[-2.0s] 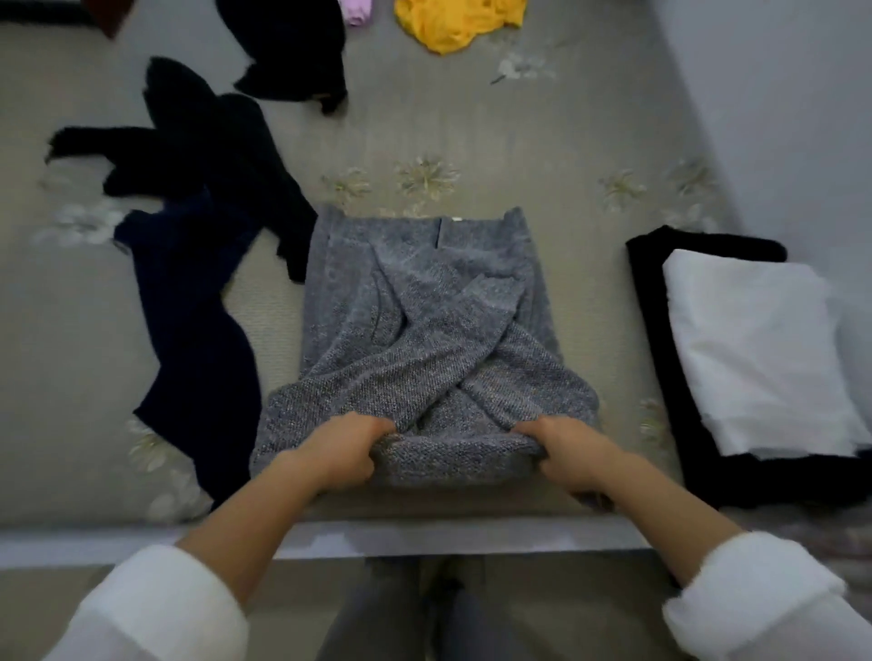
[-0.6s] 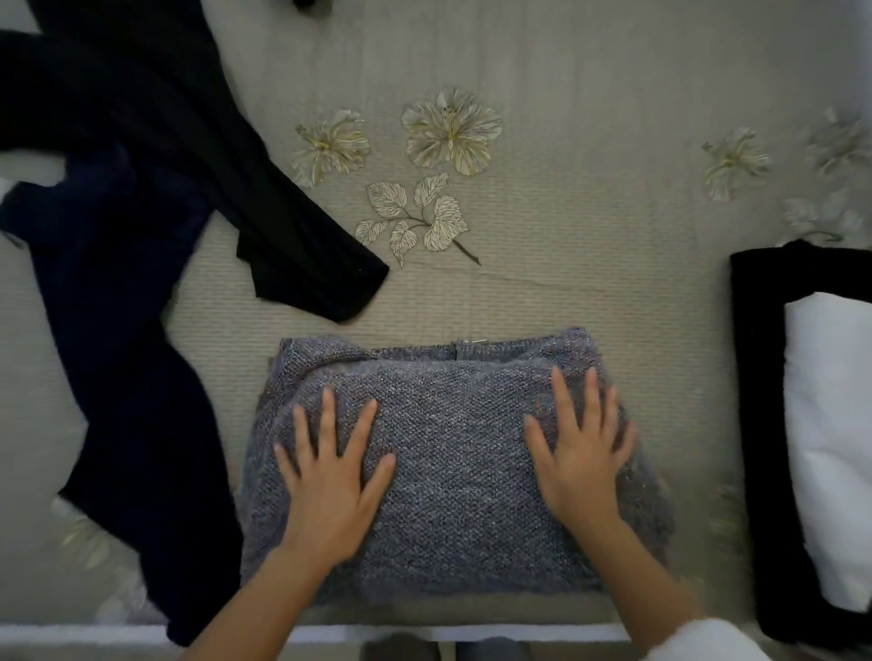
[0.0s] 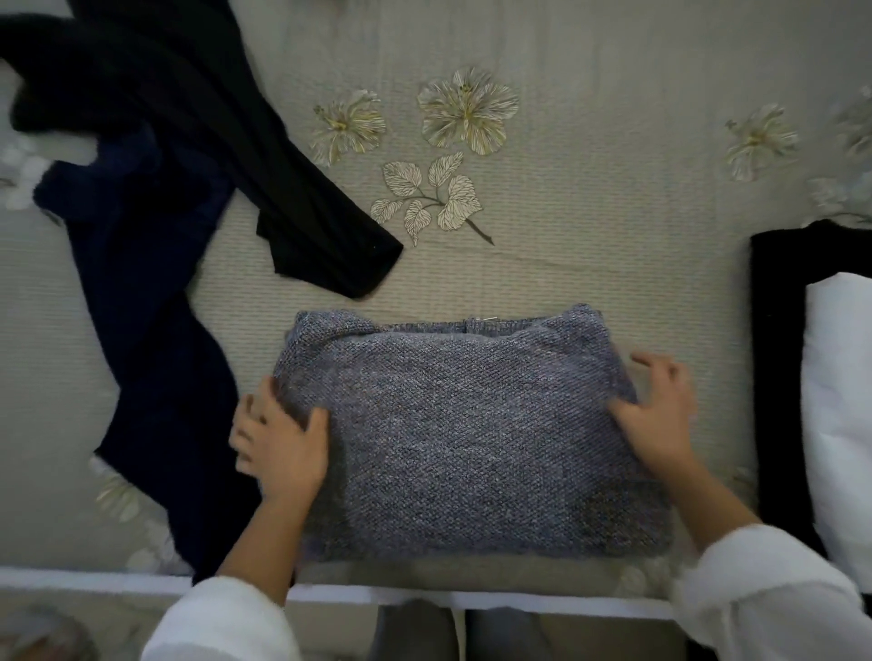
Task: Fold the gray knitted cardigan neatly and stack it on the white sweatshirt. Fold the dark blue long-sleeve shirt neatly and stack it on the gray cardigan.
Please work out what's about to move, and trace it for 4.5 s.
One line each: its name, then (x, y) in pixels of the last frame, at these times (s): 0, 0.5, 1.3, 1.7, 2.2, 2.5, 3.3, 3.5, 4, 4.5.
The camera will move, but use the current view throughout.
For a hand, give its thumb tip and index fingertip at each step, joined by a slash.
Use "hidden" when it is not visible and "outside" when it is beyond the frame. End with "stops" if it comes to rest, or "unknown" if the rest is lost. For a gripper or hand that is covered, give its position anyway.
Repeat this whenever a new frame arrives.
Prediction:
gray knitted cardigan: (466, 436) (474, 598) hidden hidden outside outside hidden hidden hidden hidden
dark blue long-sleeve shirt: (150, 334) (150, 334) (150, 334) (150, 334) (150, 334) (150, 334) (150, 334) (150, 334) (150, 334) (89, 365)
left hand: (320, 402)/(270, 378) (312, 471)/(317, 463) outside outside outside outside (456, 470)/(429, 415) (273, 498)/(257, 456) (83, 457)/(74, 440) (81, 476)/(101, 460)
right hand: (603, 403)/(630, 361) (590, 477)/(588, 462) outside outside outside (870, 541)/outside (563, 495)/(583, 435) (409, 489)/(432, 435) (167, 454)/(198, 412) (111, 363)/(138, 385)

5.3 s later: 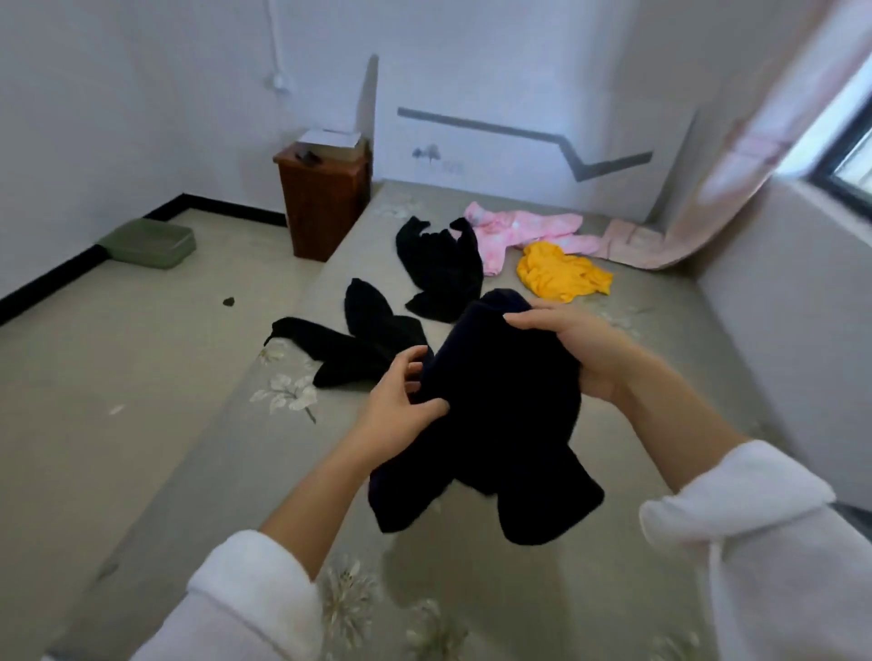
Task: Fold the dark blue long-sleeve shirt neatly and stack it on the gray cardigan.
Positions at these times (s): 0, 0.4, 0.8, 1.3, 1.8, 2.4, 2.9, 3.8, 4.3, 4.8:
dark blue long-sleeve shirt: (497, 416) (580, 438) (576, 385) (587, 393) (529, 461) (549, 418) (548, 423) (531, 318) (491, 435) (459, 520)
left hand: (451, 401)/(431, 347) (557, 424)/(544, 333) (536, 379)/(545, 360) (483, 366)/(489, 354) (597, 349)/(612, 315) (509, 347)/(518, 363) (505, 351)/(501, 339) (405, 194)/(426, 179) (343, 431)/(364, 410) (304, 631)/(320, 601)
right hand: (505, 322)/(486, 315) (625, 296)/(593, 292) (783, 254)/(733, 236) (818, 294)/(785, 281) (546, 406)/(532, 364) (596, 326)/(591, 304) (684, 384)/(682, 355) (753, 307)/(723, 285) (668, 500)/(647, 469) outside/(564, 641)

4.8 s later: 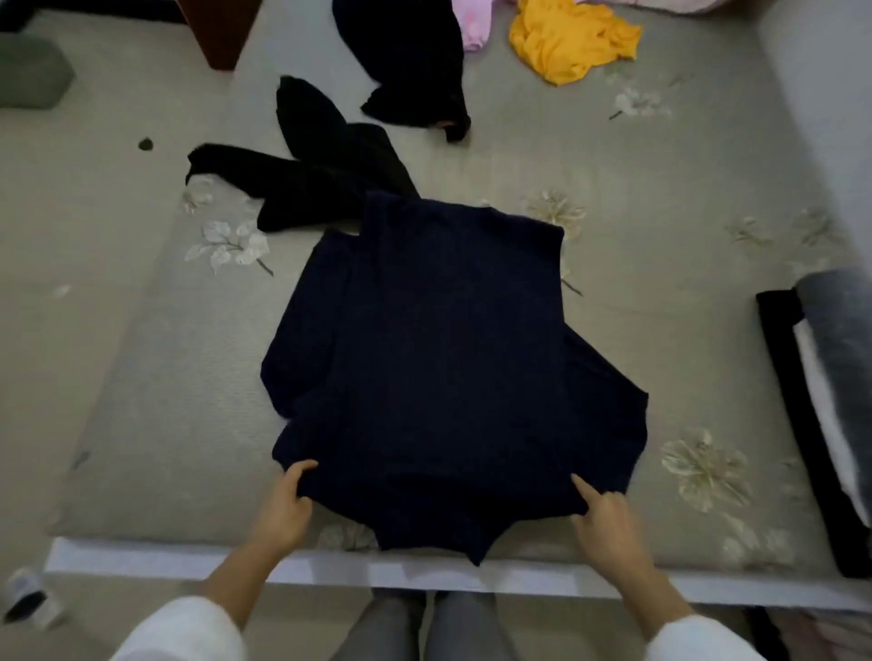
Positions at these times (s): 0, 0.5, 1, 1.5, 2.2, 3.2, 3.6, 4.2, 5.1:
dark blue long-sleeve shirt: (456, 368) (452, 359) (452, 366) (455, 364) (452, 364) (474, 365) (475, 362) (447, 360) (420, 346)
left hand: (300, 499)/(314, 467) (404, 510)/(384, 522) (382, 557)/(370, 563) (545, 515)/(525, 461) (542, 520)/(524, 462) (543, 515)/(539, 449) (544, 512)/(551, 460) (445, 466)/(456, 437) (242, 361)/(242, 372)
right hand: (575, 509)/(578, 467) (506, 527)/(518, 546) (548, 519)/(553, 540) (619, 419)/(622, 419) (578, 388)/(583, 396) (716, 408)/(701, 406) (602, 316)/(638, 277) (487, 432)/(486, 389) (373, 444)/(376, 373)

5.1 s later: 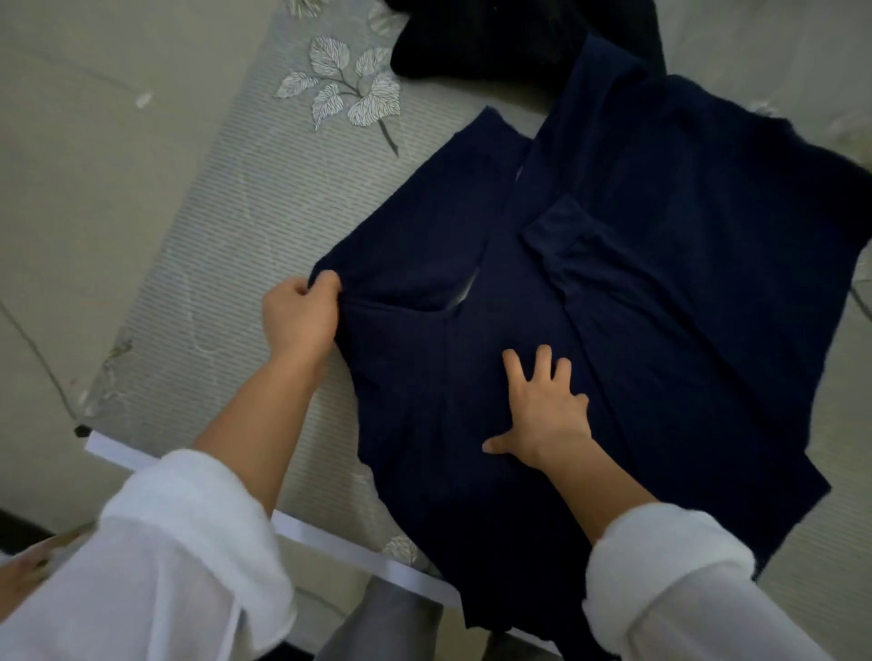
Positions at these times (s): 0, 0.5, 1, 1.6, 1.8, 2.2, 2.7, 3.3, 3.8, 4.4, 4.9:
dark blue long-sleeve shirt: (606, 341) (616, 340) (617, 340) (619, 340) (619, 344) (621, 353) (625, 355) (613, 354) (613, 365) (623, 386) (600, 557)
left hand: (334, 284)/(331, 300) (388, 282)/(389, 277) (336, 243)/(339, 260) (197, 285)/(209, 290) (201, 237)/(196, 237) (588, 386)/(599, 321) (424, 460)/(450, 383) (414, 477)/(439, 408) (422, 498)/(437, 421) (440, 543)/(435, 517) outside
right hand: (482, 446)/(509, 346) (482, 445)/(507, 344) (482, 445)/(507, 343) (479, 443)/(507, 340) (477, 444)/(507, 342) (623, 388)/(628, 367) (671, 345)/(673, 352) (748, 377)/(776, 371) (625, 588)/(648, 542) (646, 652)/(639, 640) outside

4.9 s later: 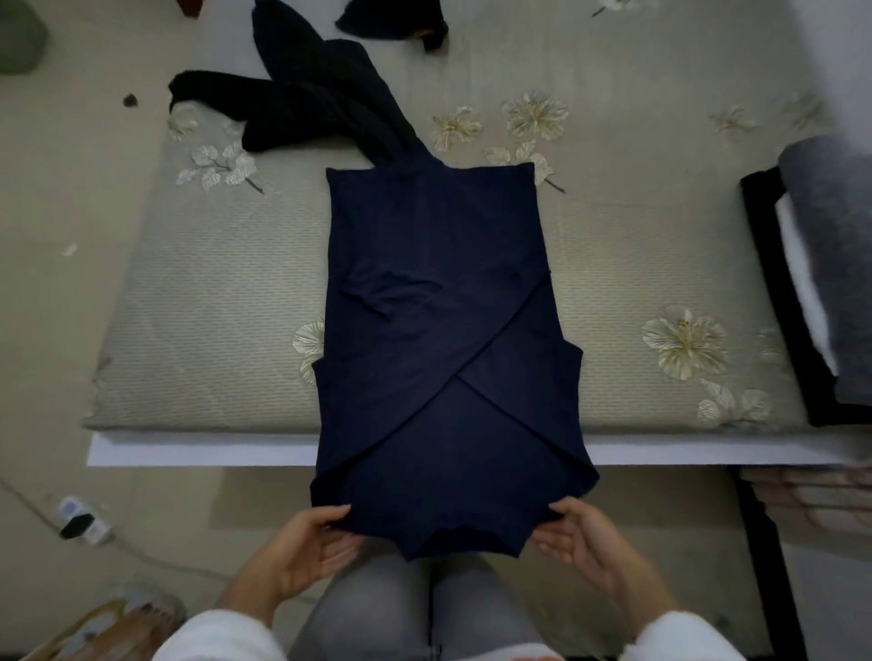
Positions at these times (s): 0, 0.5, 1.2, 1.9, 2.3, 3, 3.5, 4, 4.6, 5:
dark blue long-sleeve shirt: (447, 354) (437, 278) (433, 248) (437, 248) (436, 245) (445, 285) (439, 272) (383, 258) (381, 286) (381, 299)
left hand: (357, 517)/(363, 516) (340, 318)/(351, 325) (349, 152)/(362, 161) (347, 309)/(307, 319) (340, 304)/(338, 311) (407, 324)/(374, 312) (455, 312)/(453, 314) (319, 312)/(347, 305) (330, 339)/(320, 341) (357, 342)/(353, 351)
right hand: (547, 508)/(534, 510) (534, 312)/(528, 317) (497, 153)/(489, 156) (539, 270)/(564, 265) (532, 276)/(536, 275) (540, 305)/(540, 313) (512, 271)/(506, 272) (342, 274)/(341, 242) (411, 294)/(437, 291) (406, 337)/(415, 343)

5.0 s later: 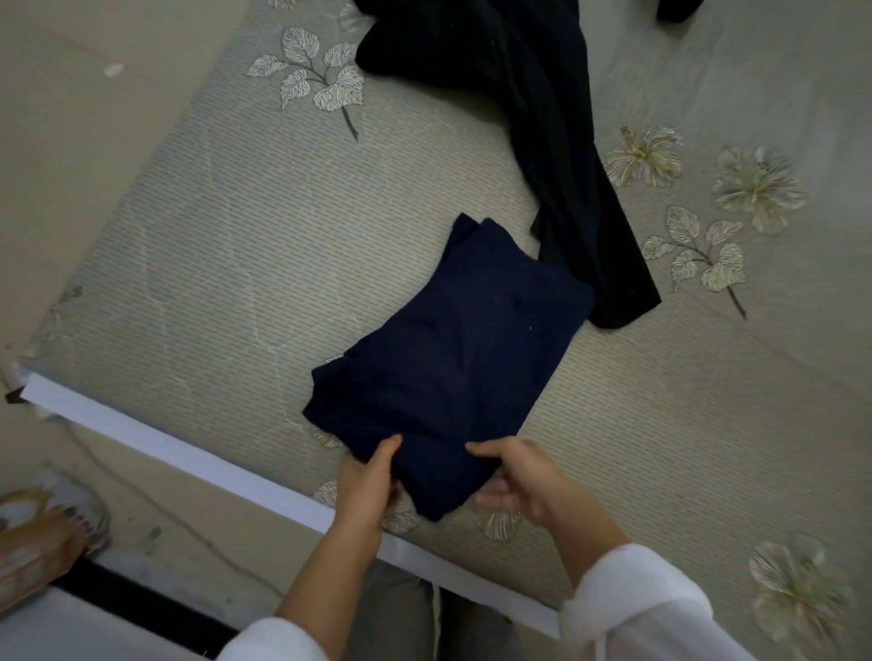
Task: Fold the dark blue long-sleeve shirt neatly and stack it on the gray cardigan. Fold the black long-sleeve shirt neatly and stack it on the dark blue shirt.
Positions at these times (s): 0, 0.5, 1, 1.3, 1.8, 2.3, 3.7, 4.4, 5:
dark blue long-sleeve shirt: (450, 365) (414, 412) (410, 407) (417, 410) (463, 442) (799, 544) outside outside outside
left hand: (399, 430)/(388, 428) (311, 420)/(252, 394) (361, 445)/(322, 406) (317, 456)/(282, 454) (350, 446)/(353, 438) (801, 481)/(821, 474) outside outside (604, 443)/(579, 399)
right hand: (464, 451)/(470, 451) (534, 391)/(587, 360) (517, 395)/(526, 348) (506, 384)/(539, 378) (578, 455)/(590, 447) outside outside outside (730, 489)/(740, 454)

